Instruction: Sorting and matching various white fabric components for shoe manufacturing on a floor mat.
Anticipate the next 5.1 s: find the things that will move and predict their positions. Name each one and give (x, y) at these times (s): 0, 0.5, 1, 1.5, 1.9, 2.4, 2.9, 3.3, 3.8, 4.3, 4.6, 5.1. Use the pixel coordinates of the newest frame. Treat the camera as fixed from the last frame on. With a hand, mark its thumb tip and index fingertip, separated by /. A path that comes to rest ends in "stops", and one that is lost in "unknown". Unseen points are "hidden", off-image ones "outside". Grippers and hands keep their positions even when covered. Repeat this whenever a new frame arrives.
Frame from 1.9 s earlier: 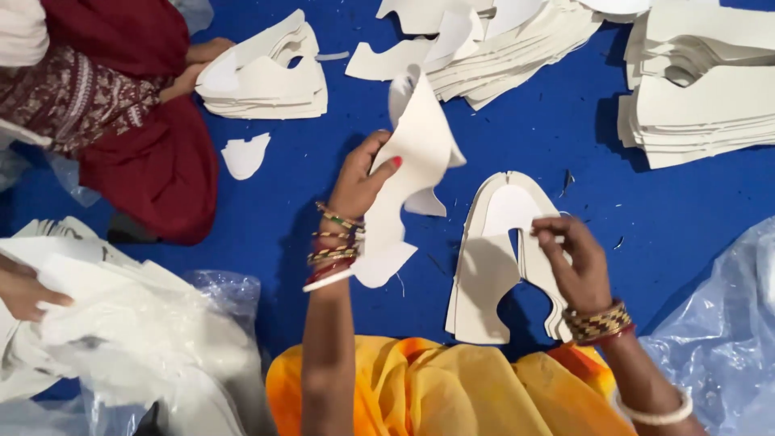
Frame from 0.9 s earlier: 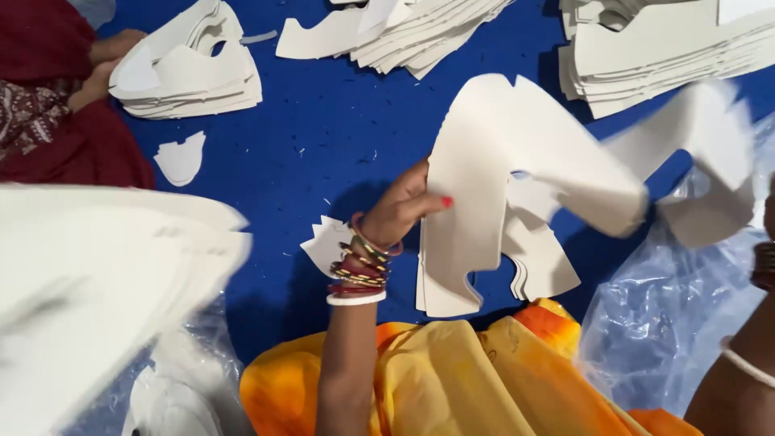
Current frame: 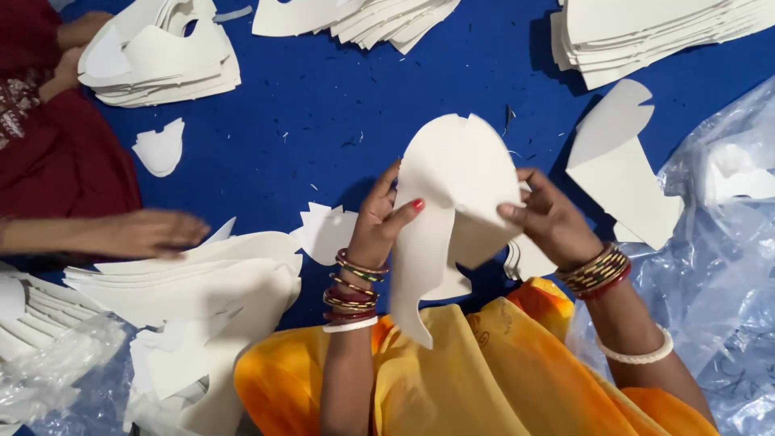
white U-shaped shoe upper: (458, 188) (468, 168) (490, 184) stops
small white toe piece: (325, 234) (325, 234) (325, 234) (325, 234) (325, 234) (308, 220) (308, 197) (454, 100) (473, 135) (468, 141) stops
small white toe piece: hidden hidden hidden hidden hidden hidden hidden (329, 220) (344, 213) stops
left hand: (422, 207)/(413, 160) (440, 188)/(421, 156) (432, 194)/(422, 163) (328, 232)/(291, 235) (326, 234)/(294, 238) (311, 237)/(282, 236) (325, 220)/(299, 199) (328, 222)/(291, 216) (452, 164)/(457, 160) (450, 169)/(440, 158) (453, 169)/(442, 159) (458, 170)/(438, 150)
right hand: (502, 215)/(494, 188) (492, 159)/(497, 133) (430, 183)/(426, 142) (423, 187)/(421, 145) (424, 175)/(419, 142) (338, 235)/(331, 215) (355, 216)/(348, 190) (478, 125)/(487, 94) (499, 151)/(502, 124) (488, 150)/(495, 145) stops

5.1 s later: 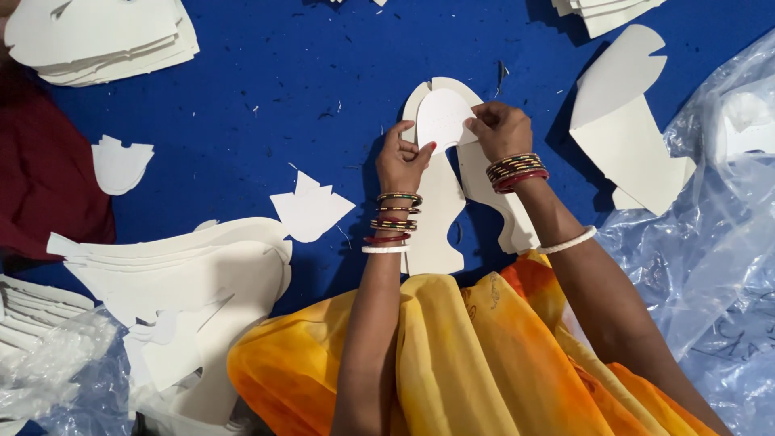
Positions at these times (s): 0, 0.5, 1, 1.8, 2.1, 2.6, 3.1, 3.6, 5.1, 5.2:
white U-shaped shoe upper: (624, 121) (624, 121) (624, 121) (624, 121) (624, 121) (644, 85) (495, 149) (464, 144) (459, 163) (459, 163)
left hand: (435, 145)/(413, 123) (433, 149)/(422, 120) (429, 147)/(422, 121) (445, 165)/(422, 125) (451, 178)/(422, 134) (464, 170)/(441, 121) (441, 165)/(457, 173) (427, 124)/(421, 112) (326, 203)/(275, 211) (328, 202)/(272, 210)
right hand: (469, 121)/(477, 112) (467, 123)/(476, 112) (463, 125)/(475, 112) (431, 135)/(428, 95) (435, 138)/(432, 113) (619, 94)/(631, 91) (555, 146)/(614, 83) (493, 109)/(481, 98) (431, 127)/(422, 89) (433, 130)/(426, 90)

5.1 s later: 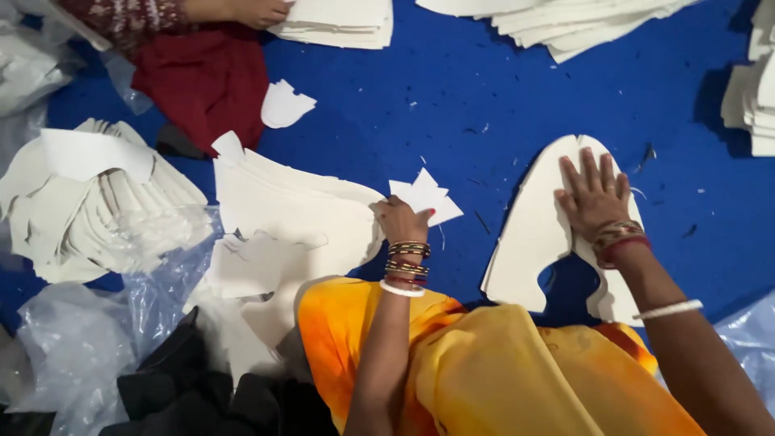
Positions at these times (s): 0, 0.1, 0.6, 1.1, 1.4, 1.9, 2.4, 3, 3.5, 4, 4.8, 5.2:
small white toe piece: (424, 200) (424, 200) (430, 204) (444, 203) (442, 193) (490, 152) (604, 202) (583, 186) (583, 182) (580, 184) (579, 192) (579, 192)
small white toe piece: hidden hidden (440, 197) (447, 199) (437, 189) (432, 201) (423, 211) stops
left hand: (435, 213)/(390, 200) (436, 214)/(388, 198) (435, 218)/(402, 209) (431, 192)/(437, 198) (444, 199)/(432, 198) (415, 209)/(401, 191) (506, 213)/(490, 172) (562, 193)/(556, 180) (565, 193)/(556, 176) (563, 195)/(553, 176) (573, 244)/(563, 187) (564, 300)/(550, 244)
right hand: (562, 190)/(568, 156) (561, 194)/(569, 159) (441, 247)/(437, 212) (442, 237)/(448, 205) (459, 201)/(456, 209) (500, 172)/(500, 169) (630, 222)/(642, 182) (602, 198)/(614, 185) (603, 193)/(616, 180) (602, 195)/(614, 181) (569, 197)/(578, 164) (554, 198)/(571, 165)

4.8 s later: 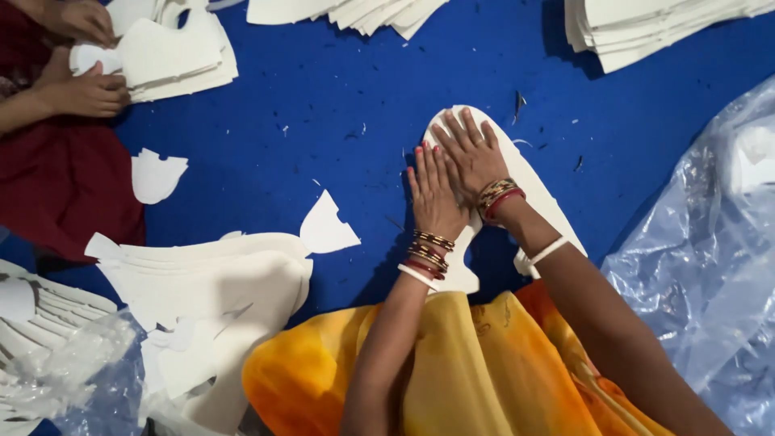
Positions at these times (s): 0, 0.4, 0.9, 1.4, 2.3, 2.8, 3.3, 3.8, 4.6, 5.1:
white U-shaped shoe upper: (218, 315) (218, 315) (218, 315) (203, 304) (389, 197) (469, 177) stops
small white toe piece: (326, 226) (326, 226) (326, 226) (326, 226) (326, 226) (326, 226) (325, 201) (363, 189) (461, 129) (465, 128)
left hand: (470, 192)/(436, 144) (480, 250)/(446, 204) (477, 262)/(444, 213) (319, 278)/(283, 243) (350, 308)/(290, 235) (426, 200)/(405, 170) (342, 208)/(311, 188) (365, 214)/(373, 205) (437, 150)/(430, 127) (447, 148)/(437, 130)
right hand: (449, 149)/(442, 114) (436, 156)/(438, 117) (429, 181)/(436, 118) (440, 192)/(449, 136) (422, 265)/(400, 238) (495, 158)/(510, 126) (515, 154)/(523, 122) (479, 167)/(473, 151) (491, 133)/(492, 123) (489, 133)/(496, 124)

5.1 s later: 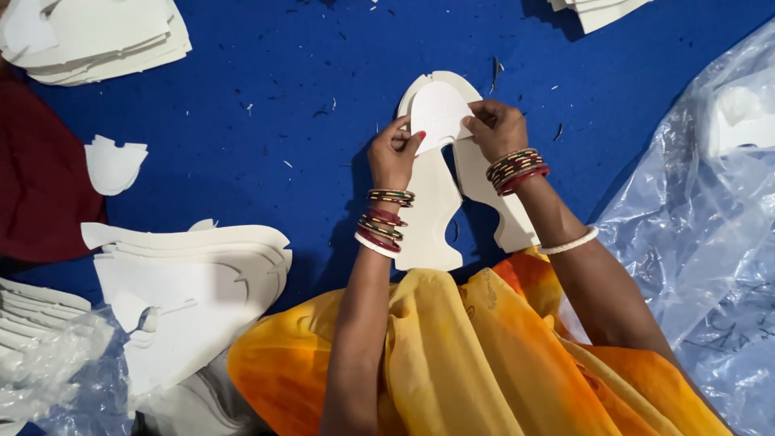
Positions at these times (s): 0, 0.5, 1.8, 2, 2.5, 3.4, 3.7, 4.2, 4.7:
white U-shaped shoe upper: (188, 303) (188, 303) (188, 303) (188, 303) (181, 298) (444, 155) (456, 161) (466, 165) (466, 165)
left hand: (422, 135)/(410, 116) (423, 135)/(409, 116) (416, 148)/(406, 138) (383, 188)/(378, 169) (242, 284)/(204, 278) (392, 180)/(367, 135) (413, 181)/(388, 149) (395, 177)/(379, 149) (417, 171)/(412, 151)
right hand: (465, 117)/(471, 108) (464, 120)/(470, 109) (411, 153)/(410, 108) (397, 156)/(397, 107) (397, 140)/(388, 100) (466, 140)/(497, 92) (531, 141)/(557, 111) outside outside

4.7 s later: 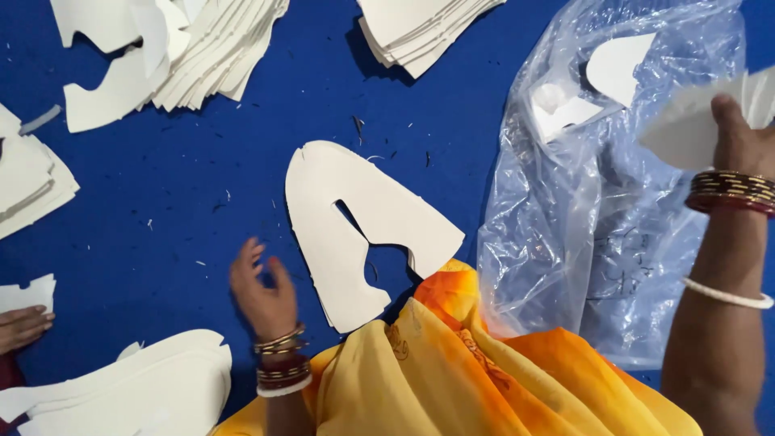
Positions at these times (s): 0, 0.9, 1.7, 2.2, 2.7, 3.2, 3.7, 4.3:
small white toe piece: (618, 67) (618, 67) (591, 123) (749, 1) (301, 186) (293, 186) stops
fanned bunch of small white toe pieces: (708, 121) (427, 122) stops
clear plastic bag: (605, 188) (595, 189) (595, 195) (571, 191) stops
left hand: (278, 257)/(263, 242) (527, 248)/(523, 219) (507, 243)/(494, 236) (524, 233)/(506, 194) (297, 219)/(304, 196) (288, 210)/(280, 201) (293, 207)/(279, 200) (295, 208)/(278, 202)
right hand: (708, 106)/(765, 98) (509, 157)/(525, 141) (630, 107)/(614, 101) (753, 43)/(771, 14) (332, 189)/(335, 165) (319, 186)/(325, 175) (324, 184)/(329, 173) (326, 186)/(331, 174)

